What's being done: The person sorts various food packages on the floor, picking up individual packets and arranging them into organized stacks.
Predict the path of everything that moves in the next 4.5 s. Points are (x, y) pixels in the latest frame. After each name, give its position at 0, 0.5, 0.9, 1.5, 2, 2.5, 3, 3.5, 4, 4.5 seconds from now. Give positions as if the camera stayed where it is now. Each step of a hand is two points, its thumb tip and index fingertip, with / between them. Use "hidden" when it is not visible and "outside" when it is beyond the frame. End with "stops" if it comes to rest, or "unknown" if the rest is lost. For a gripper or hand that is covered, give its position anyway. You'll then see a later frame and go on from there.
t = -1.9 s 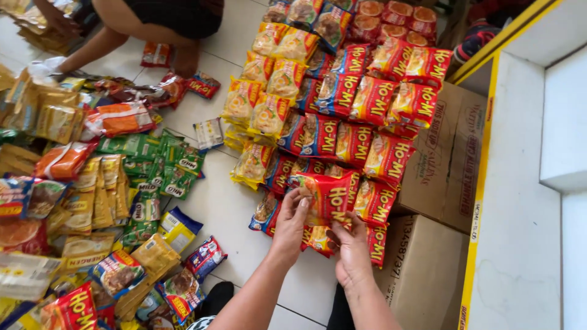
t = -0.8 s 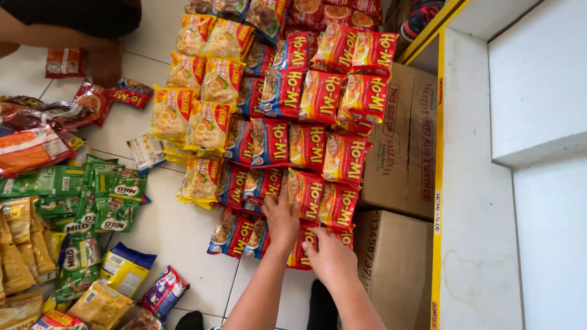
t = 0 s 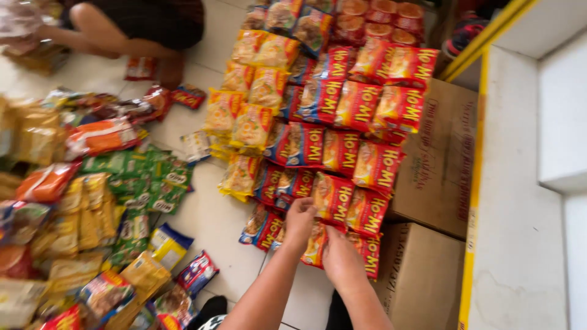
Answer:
red and yellow Ho-Mi noodle packet: (62, 320) (62, 320) (62, 320) (62, 320) outside outside (221, 319) (205, 329) outside (224, 308)
left hand: (316, 206)/(313, 199) (270, 217)/(266, 214) (226, 253)/(227, 245) (153, 269)/(160, 268) outside outside outside outside outside outside
right hand: (328, 243)/(328, 226) (285, 270)/(287, 247) (245, 298)/(253, 289) outside/(196, 318) outside/(210, 317) outside outside outside outside outside/(221, 310)

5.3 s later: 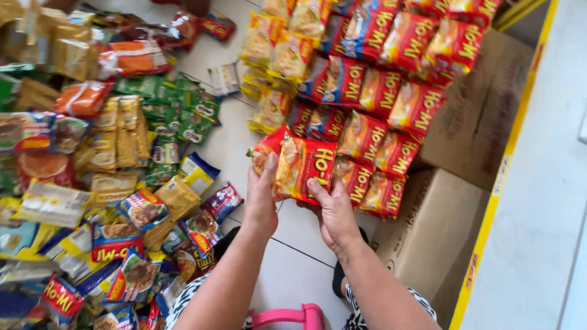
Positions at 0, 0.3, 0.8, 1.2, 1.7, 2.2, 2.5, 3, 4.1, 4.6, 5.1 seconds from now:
red and yellow Ho-Mi noodle packet: (305, 169) (321, 165) (341, 182) (361, 176) (401, 153) (400, 152) (405, 150) (405, 150) (398, 162) (402, 164) (389, 151)
red and yellow Ho-Mi noodle packet: (268, 150) (291, 145) (313, 137) (322, 139) (347, 145) (353, 143) (353, 145) (368, 144) (368, 139) (367, 138) (372, 123)
left hand: (272, 163)/(268, 156) (303, 174)/(287, 149) (318, 151)/(307, 138) (311, 145)/(310, 141) (332, 145)/(332, 139) (339, 144)/(340, 140) (338, 141)/(343, 140) (349, 152)/(341, 152) (363, 164)/(358, 149) (364, 163)/(361, 146) (374, 153)/(366, 140)
right hand: (312, 181)/(314, 167) (331, 178)/(337, 165) (363, 178)/(363, 167) (381, 175)/(386, 159) (400, 171)/(411, 162) (386, 175)/(406, 162) (382, 164)/(382, 163) (369, 168)/(378, 161) (394, 175)/(408, 170) (415, 175)/(418, 174) (435, 149)/(419, 148)

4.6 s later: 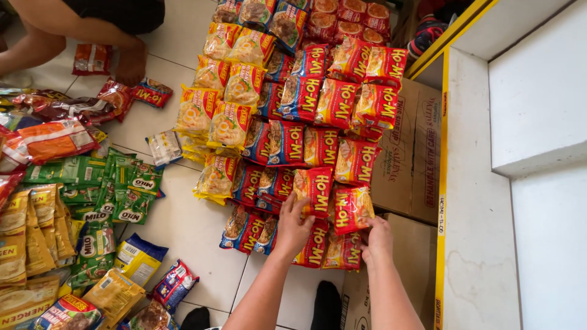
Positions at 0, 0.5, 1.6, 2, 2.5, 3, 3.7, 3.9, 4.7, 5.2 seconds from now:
red and yellow Ho-Mi noodle packet: (353, 209) (332, 207) (352, 203) (353, 201) (350, 204) (348, 204) (297, 222) stops
red and yellow Ho-Mi noodle packet: (313, 192) (314, 177) (317, 199) (316, 197) (313, 192) (315, 196) (300, 171) stops
left hand: (315, 217)/(309, 199) (321, 208)/(313, 193) (301, 212)/(300, 200) (305, 211)/(300, 211) (302, 211)/(297, 209) (297, 209)/(295, 204) (269, 214)/(264, 211) (201, 236)/(200, 234) outside outside
right hand: (368, 218)/(371, 216) (376, 200)/(362, 197) (355, 219)/(366, 215) (357, 220)/(366, 215) (350, 222)/(362, 213) (348, 224)/(362, 214) (296, 221)/(295, 202) (253, 253)/(248, 230) outside outside

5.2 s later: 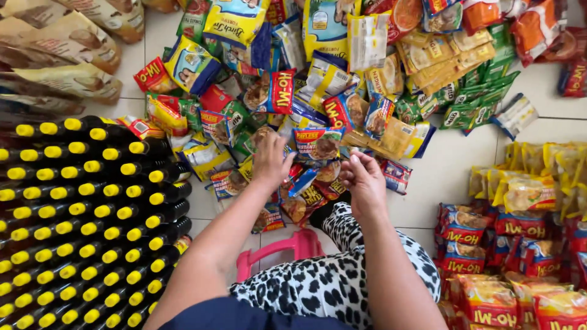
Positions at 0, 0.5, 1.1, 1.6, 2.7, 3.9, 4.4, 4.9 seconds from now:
red and blue Ho-Mi noodle packet: (299, 181) (296, 174) (303, 133) (318, 107) stops
red and yellow Ho-Mi noodle packet: (166, 114) (166, 114) (166, 114) (181, 100) (279, 138) (291, 146) (312, 154) (383, 238)
red and yellow Ho-Mi noodle packet: (140, 127) (140, 127) (140, 127) (140, 127) (140, 127) (162, 122) (196, 105) (331, 215)
left hand: (295, 163)/(286, 144) (284, 184)/(275, 166) (287, 142)/(278, 130) (215, 124)/(211, 117) (267, 150)/(256, 119) (172, 132)/(167, 125) (172, 109)/(172, 107) (315, 147)/(328, 152)
right hand: (354, 158)/(353, 155) (347, 158)/(345, 156) (346, 159)/(345, 157) (338, 157)/(335, 155) (301, 145)/(302, 137) (306, 151)/(318, 140) (333, 152)/(341, 140) (427, 234)/(407, 203)

